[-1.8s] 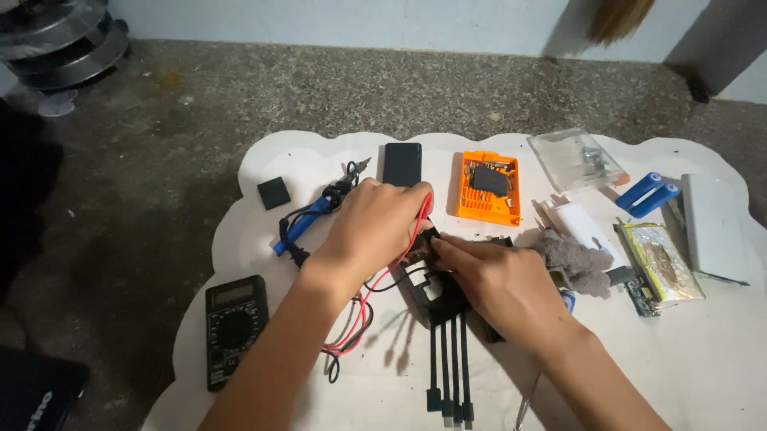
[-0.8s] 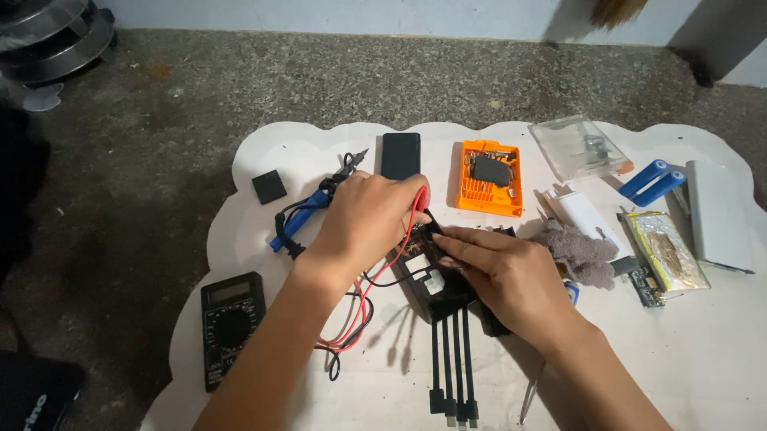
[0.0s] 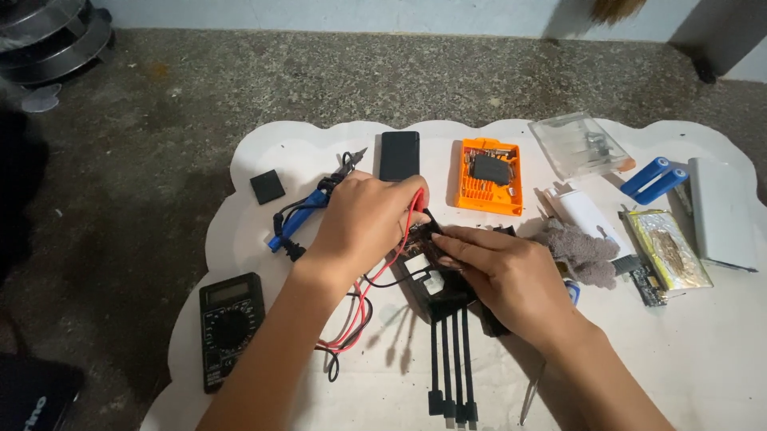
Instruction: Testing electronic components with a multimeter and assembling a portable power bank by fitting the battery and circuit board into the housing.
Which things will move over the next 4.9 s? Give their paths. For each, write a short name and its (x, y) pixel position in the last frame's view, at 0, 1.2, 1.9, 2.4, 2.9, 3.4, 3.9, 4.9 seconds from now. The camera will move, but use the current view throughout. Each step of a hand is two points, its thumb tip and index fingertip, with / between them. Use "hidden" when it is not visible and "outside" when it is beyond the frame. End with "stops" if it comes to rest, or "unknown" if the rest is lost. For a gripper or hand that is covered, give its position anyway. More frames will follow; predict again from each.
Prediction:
red multimeter probe: (418, 201) (418, 201) (419, 200) (421, 201) (421, 211) (407, 216) (401, 213) (374, 210)
black multimeter probe: (434, 224) (434, 224) (434, 224) (435, 226) (438, 234) (469, 238) (457, 214) (514, 253)
left hand: (419, 220)/(407, 210) (421, 220)/(410, 213) (423, 220)/(409, 213) (420, 226)/(407, 222) (425, 224)/(414, 221) (416, 227)/(411, 221) (416, 221)/(414, 212) (396, 213)/(384, 232)
right hand: (452, 261)/(436, 244) (453, 263)/(433, 243) (452, 261)/(434, 245) (455, 263)/(435, 246) (459, 269)/(437, 251) (485, 249)/(469, 231) (446, 218)/(443, 210) (490, 219)/(478, 234)

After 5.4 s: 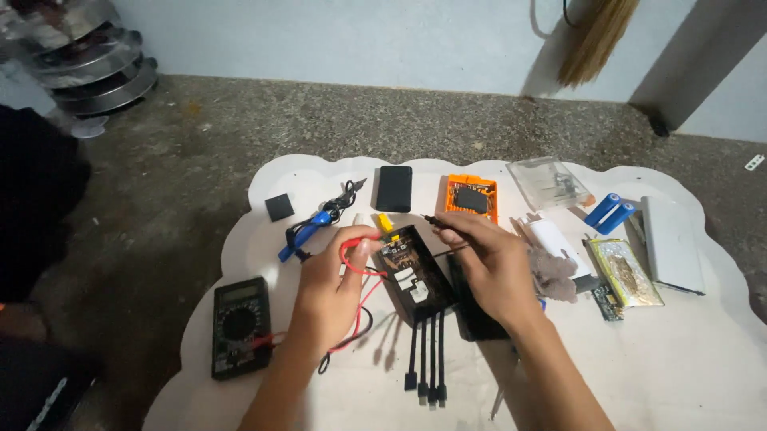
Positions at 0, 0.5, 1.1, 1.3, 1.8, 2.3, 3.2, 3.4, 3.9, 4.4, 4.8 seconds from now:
black power bank housing with cables: (413, 274) (417, 291) stops
red multimeter probe: (352, 244) (381, 253) (397, 249) (392, 245) (389, 255) (387, 255) (387, 253) (388, 252) (387, 238) stops
black multimeter probe: (448, 226) (455, 263) (450, 242) (450, 241) (451, 251) (447, 256) stops
left hand: (362, 244)/(373, 234) (389, 250)/(403, 242) (409, 249)/(403, 250) (406, 247)/(401, 250) (386, 257)/(397, 254) (388, 260)/(398, 252) (394, 256)/(398, 251) (397, 256)/(398, 247) (402, 242)/(399, 239) stops
right hand: (445, 233)/(436, 218) (455, 278)/(446, 250) (442, 243)/(436, 235) (444, 242)/(436, 235) (444, 255)/(436, 248) (438, 260)/(429, 249) (439, 263)/(431, 250) (436, 264)/(428, 248) (435, 257)/(425, 247) stops

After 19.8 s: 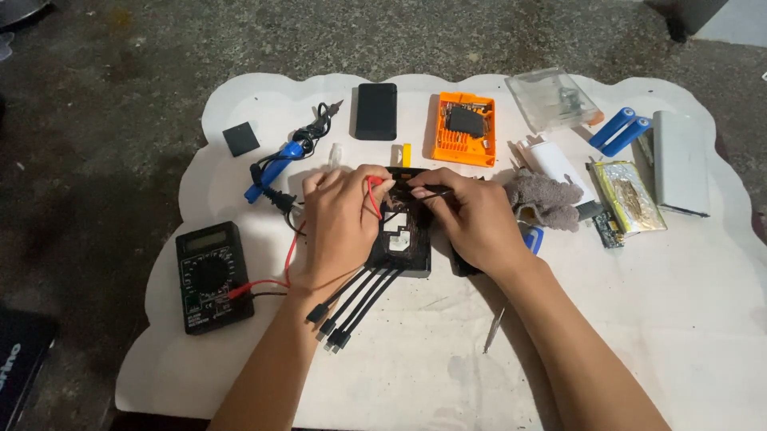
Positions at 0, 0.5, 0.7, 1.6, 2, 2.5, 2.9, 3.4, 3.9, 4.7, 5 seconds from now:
black power bank housing with cables: (401, 224) (401, 224) (401, 224) (401, 224) (401, 224) (401, 224) (402, 226) (413, 193) (407, 93) outside (419, 140)
red multimeter probe: (374, 181) (373, 181) (375, 181) (364, 173) (335, 159) (354, 145) hidden hidden hidden hidden (336, 172)
black multimeter probe: (431, 189) (432, 190) (433, 191) (458, 177) (504, 167) (456, 335) (438, 225) stops
silver pouch battery with yellow edges: (628, 196) (628, 196) (628, 196) (628, 196) (628, 196) (628, 196) (628, 196) (628, 196) (617, 178) (622, 172) (648, 133)
left hand: (392, 184)/(386, 180) (389, 181)/(383, 179) (393, 181)/(386, 179) (384, 177)/(381, 175) (350, 160)/(349, 161) (358, 160)/(354, 143) (406, 195)/(390, 158) (443, 191)/(394, 129) (433, 121)/(362, 59) outside (420, 115)/(392, 97)
right hand: (426, 195)/(413, 182) (426, 193)/(413, 180) (426, 193)/(413, 180) (440, 177)/(438, 169) (479, 164)/(470, 180) (435, 314)/(427, 310) (501, 184)/(499, 188) (640, 178)/(655, 173) (611, 196)/(637, 164) (602, 190)/(652, 151) (608, 146)/(707, 64)

